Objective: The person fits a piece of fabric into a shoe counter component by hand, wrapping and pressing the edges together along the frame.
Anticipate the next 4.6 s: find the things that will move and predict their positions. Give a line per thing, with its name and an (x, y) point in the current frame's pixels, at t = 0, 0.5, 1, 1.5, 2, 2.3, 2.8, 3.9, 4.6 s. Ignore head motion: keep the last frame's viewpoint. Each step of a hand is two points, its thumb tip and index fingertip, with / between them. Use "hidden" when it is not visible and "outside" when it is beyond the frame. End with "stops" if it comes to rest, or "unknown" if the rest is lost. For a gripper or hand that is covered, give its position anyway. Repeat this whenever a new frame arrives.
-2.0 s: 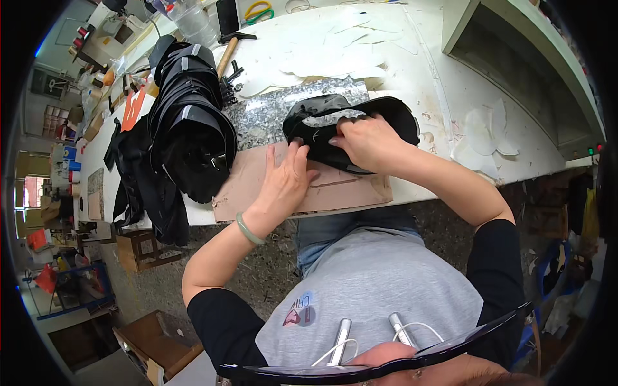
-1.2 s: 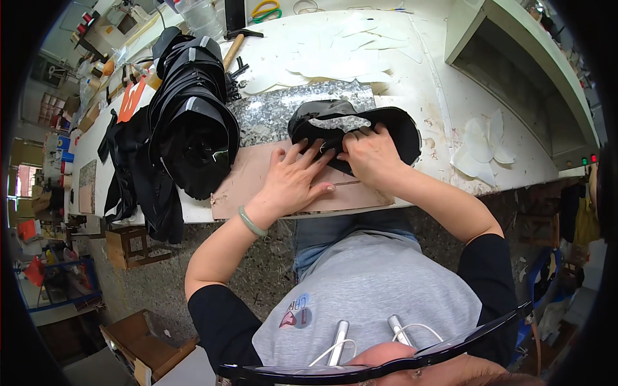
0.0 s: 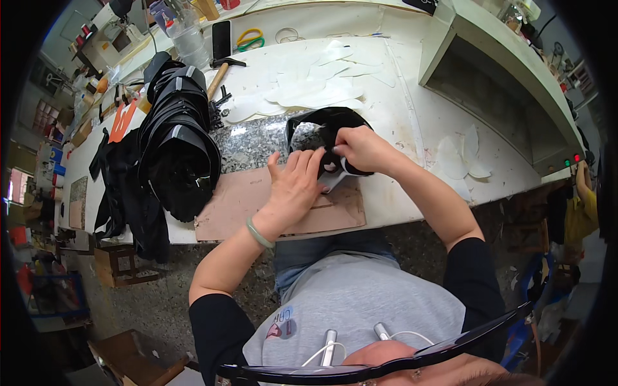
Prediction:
glossy black shoe upper with fabric lining: (330, 137) (334, 154) (329, 155) (327, 152) (326, 156) (325, 157) (323, 155) (329, 164) (323, 147)
left hand: (325, 188)/(324, 158) (333, 202)/(334, 195) (319, 202)/(316, 195) (355, 202)/(356, 188) (345, 213)/(345, 201) (345, 212)/(343, 200) (339, 206)/(339, 203) (307, 134)/(301, 133) (312, 86)/(307, 88)
right hand: (336, 154)/(342, 151) (360, 205)/(357, 186) (347, 197)/(346, 188) (367, 193)/(365, 175) (361, 205)/(356, 183) (358, 207)/(356, 181) (353, 208)/(354, 179) (350, 207)/(352, 186) (323, 217)/(324, 198)

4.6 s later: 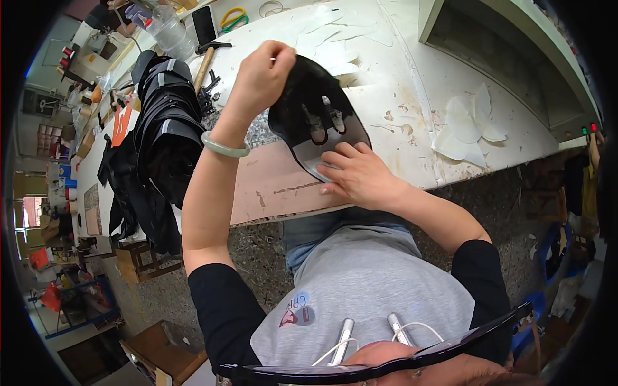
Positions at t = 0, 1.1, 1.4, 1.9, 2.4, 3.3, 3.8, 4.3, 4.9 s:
glossy black shoe upper with fabric lining: (317, 118) (318, 132) (304, 126) (292, 128) (304, 125) (317, 123) stops
left hand: (296, 55)/(292, 58) (297, 154)/(290, 121) (295, 158)/(280, 117) (306, 159)/(282, 117) (304, 173)/(286, 120) (320, 203)/(313, 153) (340, 207)/(336, 159) (352, 204)/(348, 156) (357, 212)/(358, 166)
right hand: (326, 191)/(326, 171) (334, 153)/(326, 153) (324, 155)/(310, 155) (299, 132)/(295, 130) (327, 169)/(316, 154) (353, 177)/(339, 162) (367, 164)/(354, 142) (380, 170)/(364, 158) (352, 140)/(361, 108)

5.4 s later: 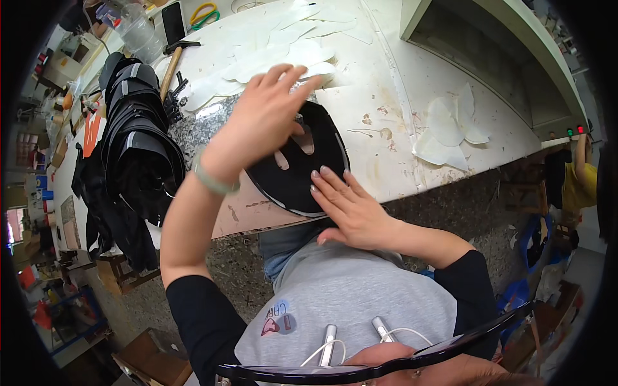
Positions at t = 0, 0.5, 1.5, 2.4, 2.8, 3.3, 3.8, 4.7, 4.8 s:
glossy black shoe upper with fabric lining: (303, 162) (306, 145) (306, 138) (320, 133) (320, 137) (246, 107) (255, 120) (289, 125) (267, 139)
left hand: (297, 123)/(317, 89) (274, 123)/(274, 107) (268, 125)/(268, 117) (280, 111)/(274, 105) (290, 110)/(284, 98) (249, 136)/(261, 136) (260, 162)/(269, 167) (310, 191)/(309, 207) (315, 204)/(305, 213)
right hand: (326, 234)/(320, 186) (310, 130)/(308, 114) (282, 111)/(284, 104) (314, 100)/(313, 75) (314, 112)/(314, 91) (275, 163)/(260, 147) (314, 163)/(311, 155) (299, 112)/(303, 104) (298, 130)/(300, 122)

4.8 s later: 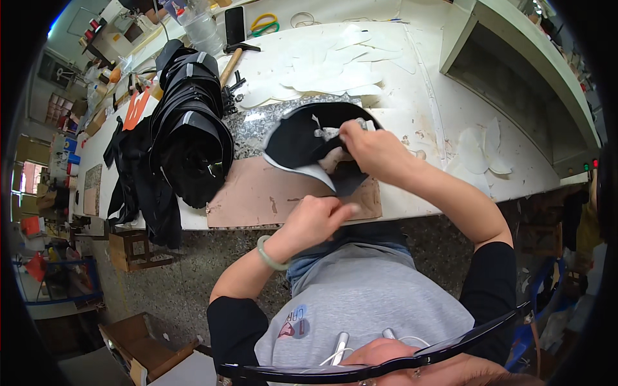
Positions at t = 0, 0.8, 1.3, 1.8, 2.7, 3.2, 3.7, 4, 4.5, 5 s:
glossy black shoe upper with fabric lining: (318, 143) (321, 164) (319, 156) (348, 147) (328, 161) (326, 156) (328, 148) (350, 144) (334, 163) (330, 163)
left hand: (352, 208)/(341, 217) (316, 202)/(322, 187) (357, 239)/(361, 209) (379, 229)/(369, 184) (329, 221)/(332, 207) (321, 193)/(334, 178) (340, 200)/(357, 183) (347, 200)/(366, 183) (337, 215)/(344, 203) (353, 216)/(350, 195)
right hand: (347, 140)/(349, 133) (348, 211)/(352, 188) (357, 183)/(355, 175) (380, 169)/(375, 153) (347, 208)/(359, 180) (348, 195)/(355, 169) (366, 166)/(364, 162) (381, 150)/(375, 144) (367, 187)/(362, 173) (367, 188)/(360, 179)

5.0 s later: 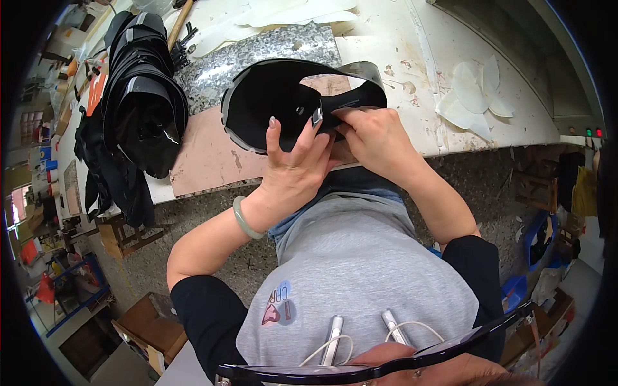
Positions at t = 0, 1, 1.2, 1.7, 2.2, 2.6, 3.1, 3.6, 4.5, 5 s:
glossy black shoe upper with fabric lining: (297, 100) (289, 99) (255, 70) (234, 80) (249, 118) (256, 103) (236, 116) (237, 130) (261, 120) (276, 97)
left hand: (332, 160)/(326, 136) (329, 165)/(327, 145) (289, 124)/(286, 113) (218, 128)/(206, 96) (243, 164)/(234, 126) (265, 148)/(261, 122) (278, 156)/(273, 137) (280, 157)/(268, 127) (235, 128)/(236, 107) (255, 70)/(258, 67)
right hand: (346, 127)/(337, 116) (323, 120)/(333, 116) (308, 96)/(311, 82) (264, 118)/(273, 81) (286, 161)/(300, 139) (302, 157)/(308, 145) (309, 158)/(314, 152) (315, 158)/(316, 151) (329, 131)/(328, 115) (292, 72)/(292, 53)

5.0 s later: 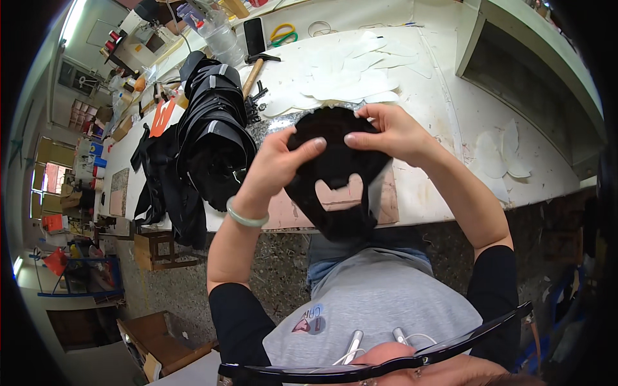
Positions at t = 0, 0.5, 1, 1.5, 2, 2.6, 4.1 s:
glossy black shoe upper with fabric lining: (335, 166) (363, 114) (333, 150) (342, 142) (357, 147) (369, 132) (337, 136)
left hand: (323, 144)/(323, 140) (331, 128)/(305, 106) (327, 148)/(330, 139) (338, 165)/(345, 153) (352, 164)/(354, 156) (355, 154)/(360, 140) (326, 154)/(352, 134)
right hand: (349, 148)/(349, 131) (353, 108)/(357, 99) (360, 135)/(343, 137) (382, 153)/(380, 144) (392, 162)/(391, 157) (402, 168)/(399, 164) (376, 180)/(379, 173)

